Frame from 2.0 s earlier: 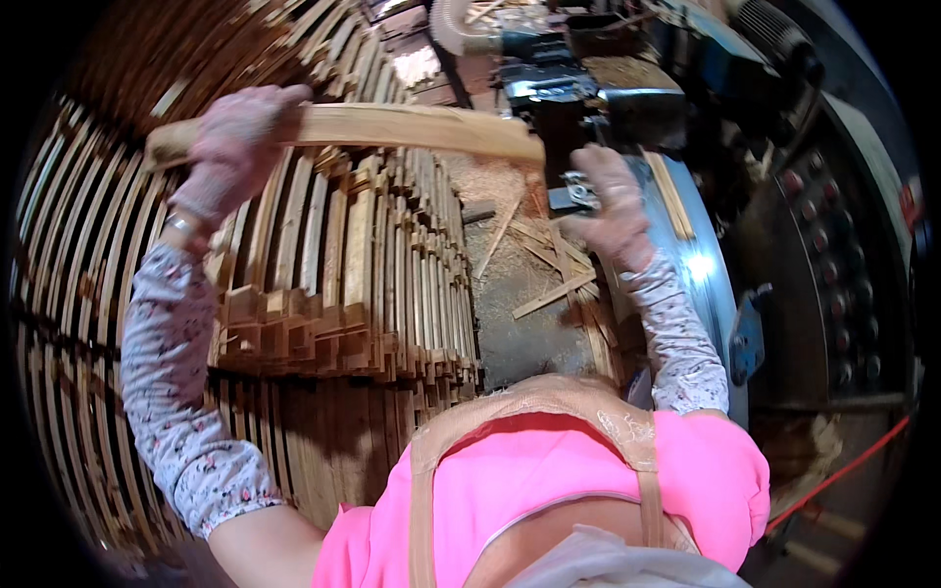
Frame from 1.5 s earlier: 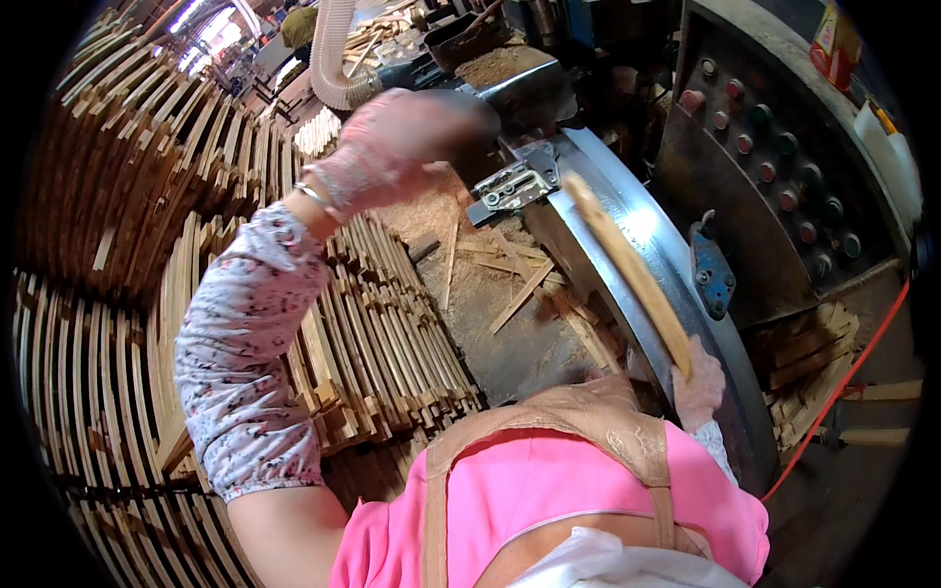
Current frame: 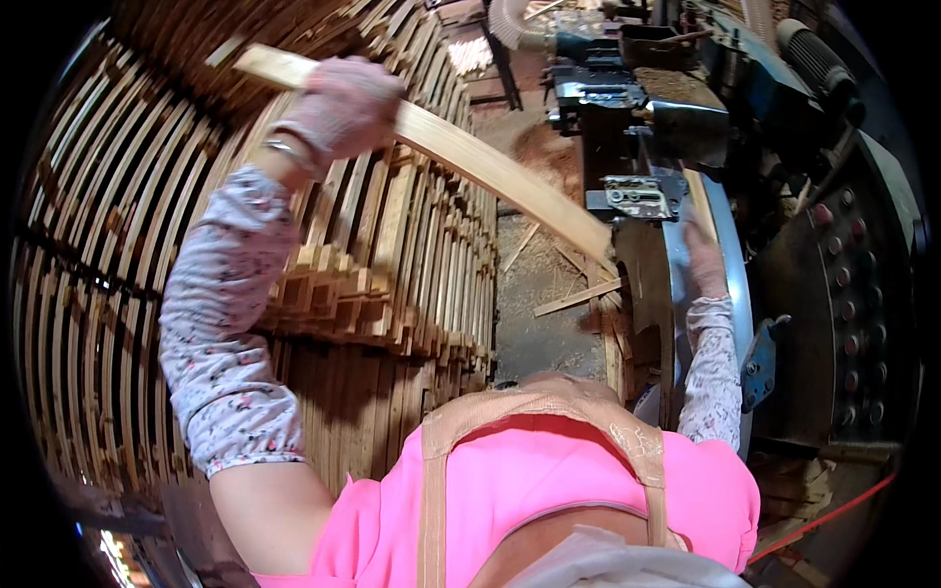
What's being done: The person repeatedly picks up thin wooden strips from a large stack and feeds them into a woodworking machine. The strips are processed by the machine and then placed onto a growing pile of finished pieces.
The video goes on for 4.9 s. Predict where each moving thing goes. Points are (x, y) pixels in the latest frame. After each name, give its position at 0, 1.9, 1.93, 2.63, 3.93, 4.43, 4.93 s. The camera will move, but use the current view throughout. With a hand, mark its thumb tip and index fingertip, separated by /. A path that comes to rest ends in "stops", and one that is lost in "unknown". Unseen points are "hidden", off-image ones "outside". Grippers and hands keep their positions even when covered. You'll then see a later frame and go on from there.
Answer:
curved wooden strip: (441, 144) (710, 235) (708, 231) (694, 177) hidden hidden hidden
curved wooden strip: hidden (366, 109) (382, 111) (716, 323) (709, 229) (718, 199) hidden
curved wooden strip: hidden hidden hidden (286, 116) (409, 119) (652, 238) (733, 206)
left hand: (378, 107)/(382, 103) (380, 115)/(401, 88) (399, 114)/(423, 90) (319, 120)/(312, 75) (445, 107)/(468, 94) (627, 222)/(669, 237) (501, 136)/(531, 108)
right hand: (676, 247)/(684, 221) (708, 298)/(722, 282) (706, 292)/(721, 275) (696, 425)/(727, 404) (705, 294)/(716, 279) (673, 371)/(698, 344) (723, 304)/(742, 294)

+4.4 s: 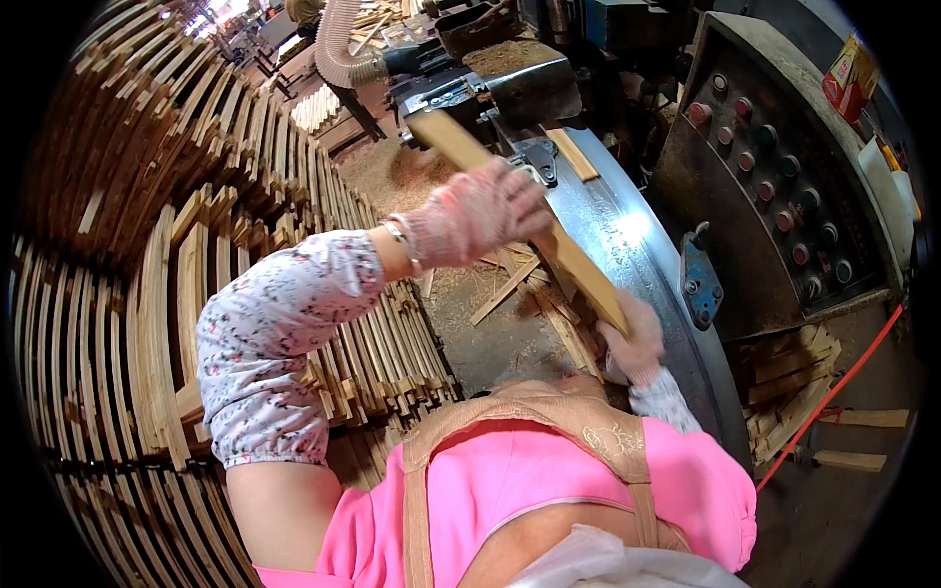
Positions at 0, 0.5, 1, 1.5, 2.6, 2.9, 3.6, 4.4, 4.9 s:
curved wooden strip: (525, 220) (600, 145) (615, 234) (592, 185) hidden hidden hidden hidden hidden
curved wooden strip: hidden hidden (149, 305) (200, 242) (589, 124) (585, 165) (598, 187) (549, 138) (549, 138)
curved wooden strip: hidden hidden hidden hidden (150, 301) (147, 308) (191, 252) (638, 269) (585, 143)
left hand: (490, 219)/(539, 213) (337, 198)/(355, 156) (156, 327)/(141, 315) (191, 270)/(189, 243) (169, 314)/(153, 293) (158, 336)/(141, 316) (183, 266)/(189, 233) (369, 215)/(388, 164) (226, 206)/(215, 168)
right hand: (608, 327)/(620, 292) (631, 240)/(646, 222) (663, 353)/(675, 333) (621, 248)/(625, 236) (621, 223)/(637, 205) (628, 263)/(638, 237) (624, 253)/(631, 234) (666, 365)/(677, 344) (613, 220)/(620, 201)

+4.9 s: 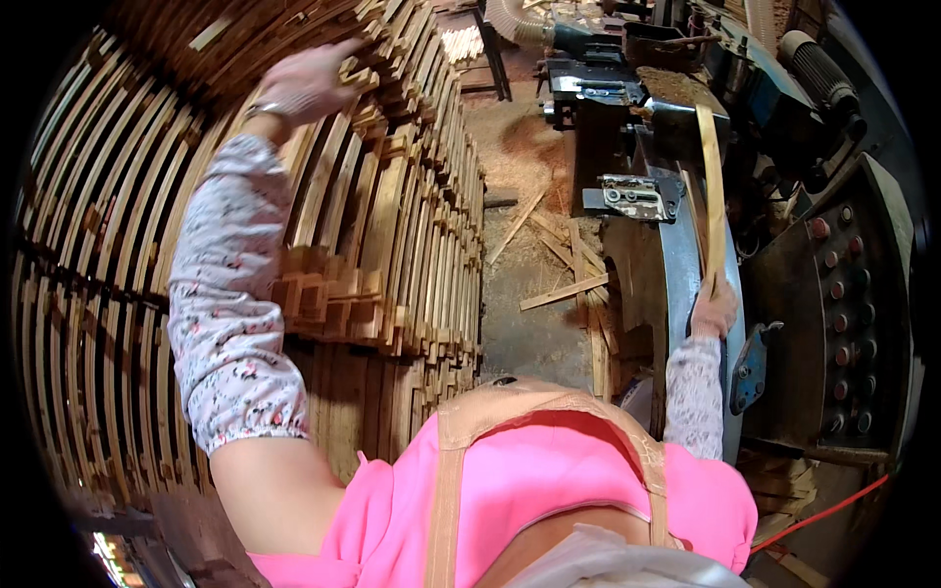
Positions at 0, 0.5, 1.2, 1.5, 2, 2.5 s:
curved wooden strip: (715, 198) (711, 302) (691, 191) stops
curved wooden strip: hidden (224, 156) (519, 151) (688, 288) (702, 173) (708, 340)
left hand: (352, 86)/(356, 44) (216, 195)/(207, 174) (526, 139)/(569, 134) (593, 154)/(637, 140) (407, 87)/(434, 46) (192, 200)/(190, 174)
right hand: (707, 283)/(720, 269) (704, 399)/(716, 389) (632, 271)/(645, 227) (682, 409)/(707, 391) (703, 266)/(723, 254) (689, 441)/(715, 427)

